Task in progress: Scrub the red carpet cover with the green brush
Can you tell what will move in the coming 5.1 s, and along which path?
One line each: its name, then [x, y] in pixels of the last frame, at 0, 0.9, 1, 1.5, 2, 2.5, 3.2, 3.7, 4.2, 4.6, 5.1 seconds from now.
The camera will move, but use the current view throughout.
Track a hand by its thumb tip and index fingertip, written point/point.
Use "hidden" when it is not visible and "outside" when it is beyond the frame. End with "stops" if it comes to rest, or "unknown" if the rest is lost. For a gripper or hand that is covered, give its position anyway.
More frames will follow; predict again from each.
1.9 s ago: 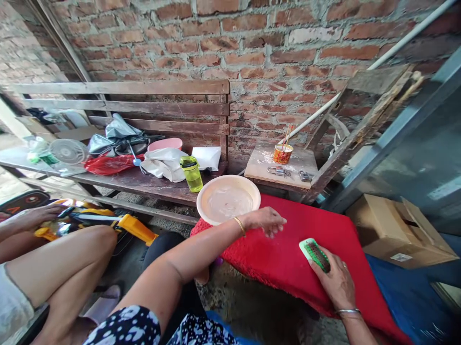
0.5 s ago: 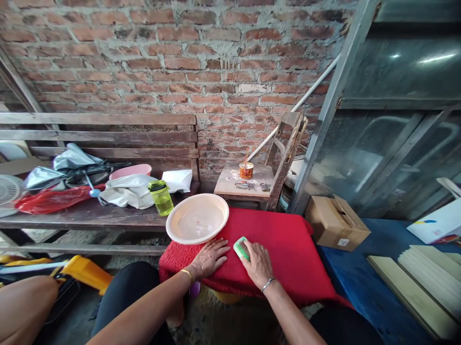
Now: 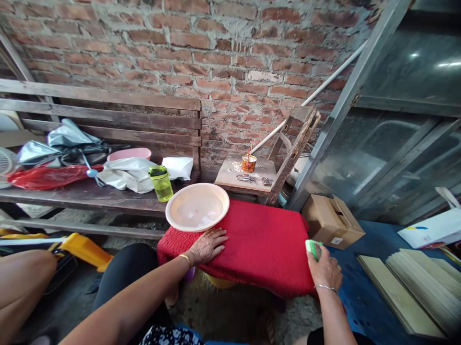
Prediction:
green scrub brush: [313, 250] [266, 258] [259, 261] [282, 256] [305, 255] [269, 231] [270, 220] [283, 216] [294, 213] [255, 208] [289, 220]
right hand: [308, 248]/[317, 246] [267, 262]/[273, 250] [262, 264]/[265, 251] [282, 259]/[288, 250] [300, 254]/[308, 249] [271, 237]/[274, 229] [270, 222]/[274, 216] [231, 211]/[230, 204] [293, 213]/[299, 210] [256, 213]/[258, 206] [286, 219]/[293, 216]

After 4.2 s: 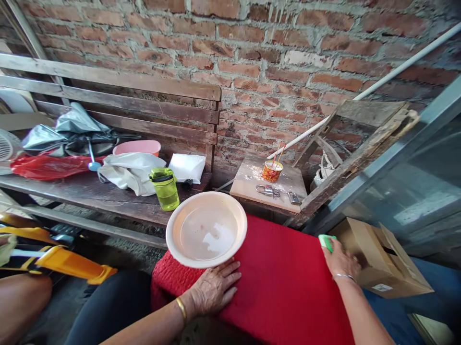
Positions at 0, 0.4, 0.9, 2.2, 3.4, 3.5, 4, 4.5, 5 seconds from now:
green scrub brush: [328, 244] [278, 232] [321, 255] [259, 259] [235, 272] [237, 271] [263, 278] [240, 284] [284, 302]
left hand: [233, 290]/[241, 277] [234, 288]/[241, 276] [235, 287]/[242, 275] [233, 281]/[238, 275] outside outside outside outside/[243, 338] [223, 296]/[226, 297]
right hand: [327, 245]/[334, 241] [279, 239]/[282, 230] [318, 254]/[327, 250] [261, 264]/[264, 251] [227, 258]/[246, 249] [227, 257]/[251, 251] [254, 272]/[271, 258] [236, 292]/[246, 272] [281, 307]/[292, 288]

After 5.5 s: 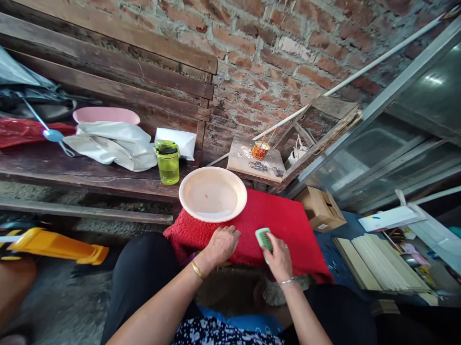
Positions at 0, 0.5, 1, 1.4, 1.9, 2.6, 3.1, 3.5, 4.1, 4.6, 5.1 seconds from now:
green scrub brush: [264, 240] [255, 246] [309, 250] [267, 226] [259, 221] [267, 203] [268, 196] [308, 214] [242, 213] [315, 231] [249, 220]
left hand: [235, 238]/[236, 239] [236, 262]/[240, 234] [233, 258]/[240, 234] unknown
right hand: [264, 246]/[266, 234] [259, 251]/[258, 238] [307, 248]/[314, 243] [268, 232]/[267, 223] [260, 224]/[261, 215] [267, 207]/[269, 200] [269, 200]/[270, 194] [306, 212]/[312, 212] [243, 213]/[243, 205] [314, 228]/[317, 227] [250, 222]/[252, 213]

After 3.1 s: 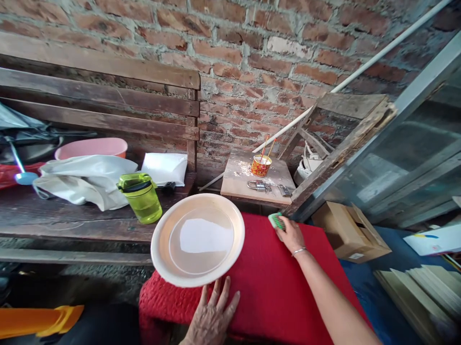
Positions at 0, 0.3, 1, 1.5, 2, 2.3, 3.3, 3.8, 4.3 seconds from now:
green scrub brush: [277, 221] [333, 244] [243, 251] [349, 274] [252, 262] [283, 261] [221, 298] [217, 302] [294, 302]
left hand: [218, 314]/[238, 293] [217, 307]/[238, 291] [225, 310]/[240, 284] [230, 310]/[241, 287] [233, 325]/[241, 291] [231, 326]/[238, 298] outside outside [230, 341]/[234, 327]
right hand: [278, 227]/[278, 218] [331, 242]/[339, 239] [243, 251]/[245, 240] [346, 270]/[350, 267] [253, 267]/[255, 252] [279, 265]/[285, 254] [223, 302]/[226, 280] [223, 313]/[224, 290] [290, 305]/[295, 288]

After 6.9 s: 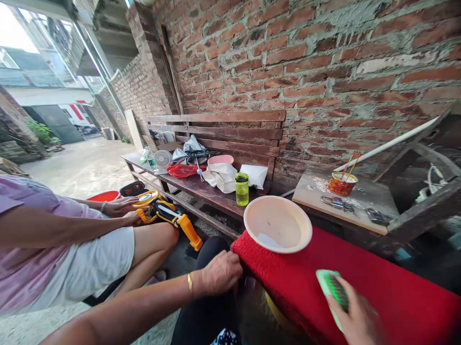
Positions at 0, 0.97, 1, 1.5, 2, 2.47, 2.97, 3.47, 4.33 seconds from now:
green scrub brush: [333, 292] [345, 275] [363, 283] [329, 258] [313, 241] outside [353, 323] outside outside
left hand: [238, 275]/[236, 279] [246, 235]/[245, 236] [246, 235]/[245, 236] [244, 237]/[245, 239] [242, 240]/[243, 239] [244, 238]/[243, 239] [246, 234]/[243, 235] stops
right hand: [331, 291]/[334, 279] [348, 280]/[352, 271] [364, 284]/[369, 276] [333, 266]/[332, 254] [314, 247]/[313, 236] outside [366, 338]/[363, 313] outside outside

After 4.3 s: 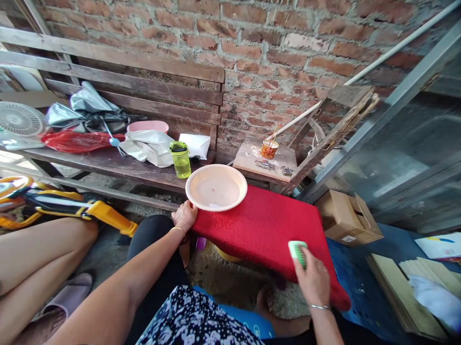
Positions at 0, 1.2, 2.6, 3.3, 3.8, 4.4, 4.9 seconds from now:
green scrub brush: [298, 254] [291, 263] [261, 233] [240, 225] [292, 244] [251, 234] [258, 243]
right hand: [296, 258]/[301, 250] [284, 261]/[300, 249] [257, 227]/[266, 220] [238, 222]/[245, 216] [289, 236]/[299, 233] [251, 235]/[253, 224] [261, 245]/[261, 233]

